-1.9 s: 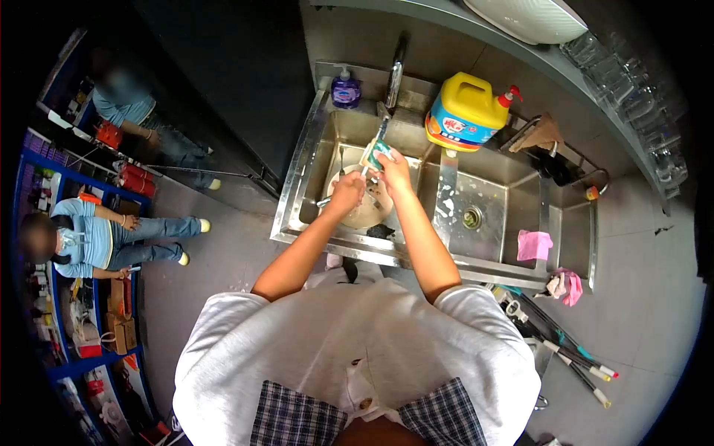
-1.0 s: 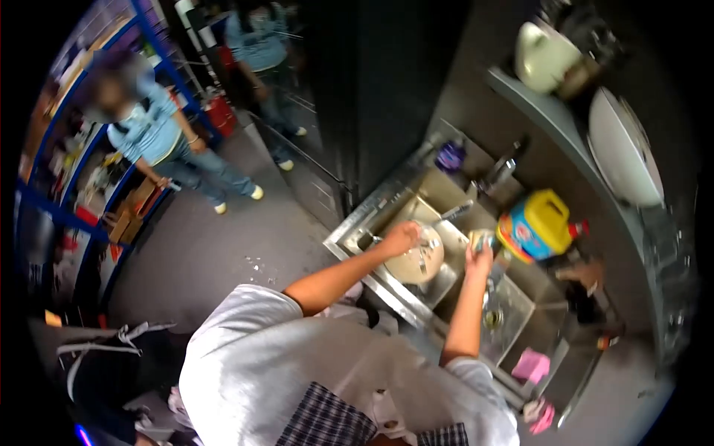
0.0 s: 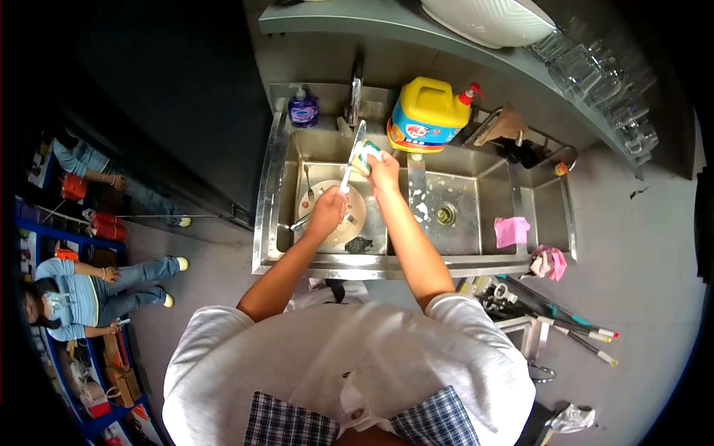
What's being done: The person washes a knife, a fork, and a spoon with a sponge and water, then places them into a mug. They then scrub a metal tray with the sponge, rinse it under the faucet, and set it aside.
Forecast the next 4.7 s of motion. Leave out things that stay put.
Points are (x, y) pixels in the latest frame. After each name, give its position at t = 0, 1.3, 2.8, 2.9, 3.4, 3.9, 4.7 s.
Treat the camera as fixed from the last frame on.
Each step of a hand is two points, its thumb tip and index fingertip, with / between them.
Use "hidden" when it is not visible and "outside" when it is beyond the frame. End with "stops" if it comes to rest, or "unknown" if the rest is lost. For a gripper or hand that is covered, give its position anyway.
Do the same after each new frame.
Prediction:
table knife: (353, 157) (348, 185) (335, 172) (337, 173) (335, 175) (345, 179) (335, 181)
yellow and green sponge: (366, 157) (369, 195) (347, 197) (347, 198) (364, 206) (350, 204) (354, 207)
left hand: (342, 194)/(346, 200) (351, 174)/(349, 183) (340, 164)/(336, 173) (341, 165)/(336, 174) (335, 165)/(333, 175) (347, 167)/(345, 175) (336, 168)/(339, 175)
right hand: (367, 156)/(366, 151) (366, 206)/(362, 194) (349, 204)/(341, 186) (346, 204)/(340, 185) (357, 210)/(360, 203) (349, 190)/(346, 192) (343, 210)/(344, 206)

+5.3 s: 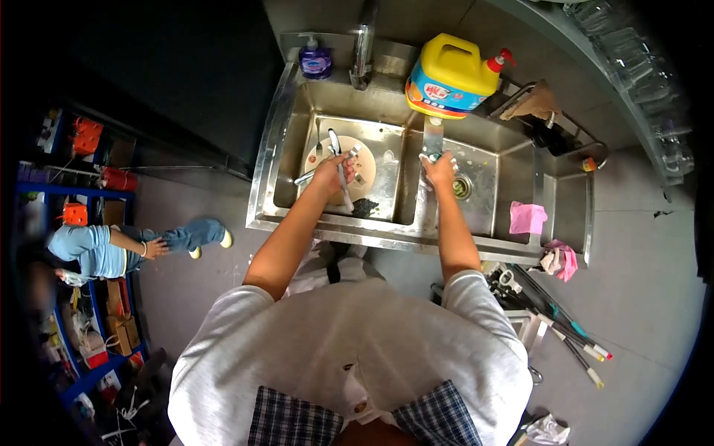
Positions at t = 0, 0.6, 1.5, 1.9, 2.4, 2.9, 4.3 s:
table knife: (340, 169) (334, 162) (357, 133) (349, 121) (332, 115) (342, 113) (336, 119)
yellow and green sponge: (436, 163) (413, 126) (435, 159) stops
left hand: (343, 154)/(348, 157) (334, 148)/(339, 150) (349, 115)/(359, 116) (348, 112)/(358, 117) (333, 102)/(332, 113) (336, 90)/(331, 99) (330, 121)/(340, 124)
right hand: (422, 159)/(446, 156) (396, 125)/(409, 111) (369, 150)/(364, 156) (350, 120)/(348, 125) (343, 125)/(345, 134) (354, 124)/(349, 132) (349, 108)/(352, 108)

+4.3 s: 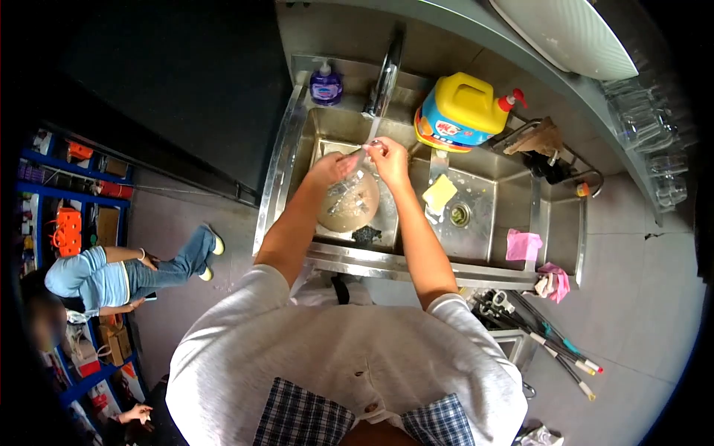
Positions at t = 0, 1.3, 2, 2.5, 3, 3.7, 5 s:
table knife: (349, 154) (377, 168) (344, 150) (355, 171) (357, 189) (364, 186) hidden
left hand: (341, 153)/(350, 155) (353, 136)/(351, 140) (354, 145)/(348, 142) (319, 141)/(323, 143) (295, 191)/(296, 187) (302, 196)/(303, 192) (288, 207)/(291, 206)
right hand: (367, 147)/(369, 146) (399, 190)/(397, 191) (365, 109)/(370, 111) (363, 186)/(359, 195) (358, 197)/(354, 202) (370, 198)/(362, 194) unknown

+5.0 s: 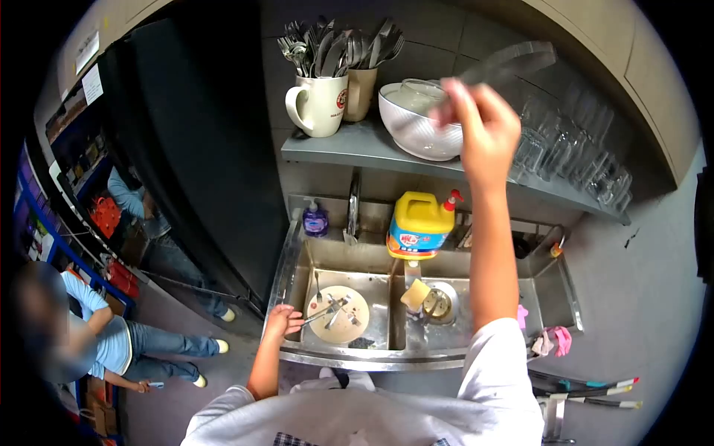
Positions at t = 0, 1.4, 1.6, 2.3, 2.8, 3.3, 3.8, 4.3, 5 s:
yellow and green sponge: (416, 294) (416, 294) (416, 294) (389, 310) (374, 290) (353, 240) (353, 252) (353, 251) (358, 246)
metal fork: hidden hidden hidden hidden (336, 300) (353, 292) (352, 286) (346, 294) (333, 304)
left hand: (290, 307)/(292, 307) (304, 301)/(306, 299) (308, 311)/(309, 311) (325, 318)/(324, 317) (336, 293)/(337, 296) (352, 285)/(357, 288) (354, 276)/(352, 275) (346, 277)/(346, 276) (336, 288)/(336, 290)
right hand: (451, 95)/(443, 106) (416, 173)/(420, 178) (402, 273)/(416, 267) (383, 311)/(394, 297) (370, 273)/(374, 271) (344, 243)/(347, 234) (344, 245)/(346, 234) (345, 243)/(348, 237) (344, 228)/(351, 222)

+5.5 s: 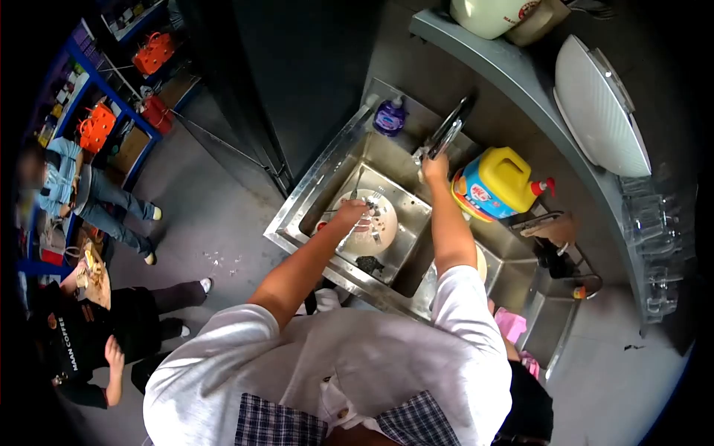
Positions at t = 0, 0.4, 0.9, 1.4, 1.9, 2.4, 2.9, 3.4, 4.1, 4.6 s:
yellow and green sponge: (423, 172) (428, 178) (426, 179) (428, 184) (425, 185) (426, 180) (427, 181) (428, 181) (426, 185) (406, 202)
metal fork: (356, 223) (353, 222) (375, 213) (390, 208) (394, 204) (391, 206) (390, 204) (391, 203) (394, 198) (397, 201)
left hand: (369, 209)/(367, 206) (364, 206)/(364, 204) (380, 202)/(382, 203) (396, 200)/(394, 196) (400, 195)/(399, 193) (395, 198)/(393, 193) (396, 196)/(393, 192) (397, 195)/(395, 192) (401, 190)/(399, 188) (402, 198)/(400, 198)
right hand: (424, 151)/(432, 150) (431, 158)/(432, 154) (431, 161)/(432, 155) (430, 164)/(432, 158) (429, 166)/(431, 161) (432, 160)/(434, 155) (432, 160)/(434, 158) (433, 159)/(434, 155) (438, 173)/(436, 177) (414, 199)/(409, 195)

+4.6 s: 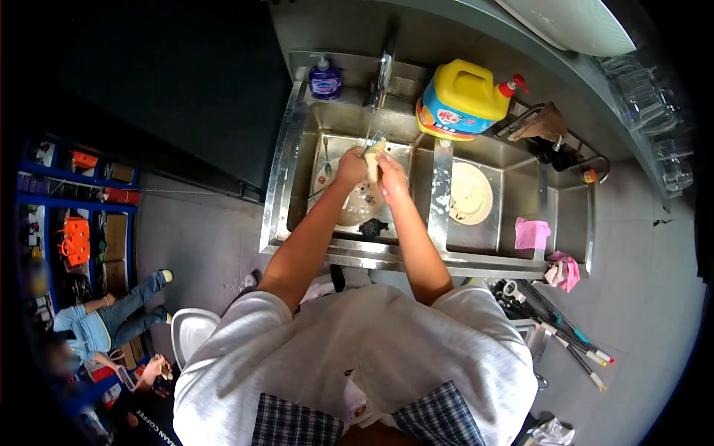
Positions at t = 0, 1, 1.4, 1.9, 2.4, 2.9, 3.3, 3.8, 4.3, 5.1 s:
yellow and green sponge: (375, 159) (428, 186) (423, 171) (417, 208) (401, 202) (381, 208) (351, 197) (406, 199) (350, 171) (382, 122)
metal fork: (366, 162) (416, 183) (417, 196) (405, 178) (380, 186) (317, 200) (334, 179) (358, 165) (348, 157) (361, 172)
left hand: (369, 157)/(368, 157) (417, 184)/(416, 185) (417, 193)/(418, 194) (402, 169)/(405, 166) (371, 177)/(369, 178) (277, 192)/(279, 196) (332, 177)/(335, 174) (331, 148)/(334, 152) (336, 144)/(339, 143) (366, 151)/(366, 146)
right hand: (381, 154)/(374, 151) (434, 174)/(423, 177) (429, 163)/(428, 163) (419, 194)/(409, 195) (392, 192)/(387, 192) (374, 204)/(368, 204) (348, 191)/(341, 188) (398, 193)/(397, 192) (349, 164)/(349, 163) (375, 100)/(379, 102)

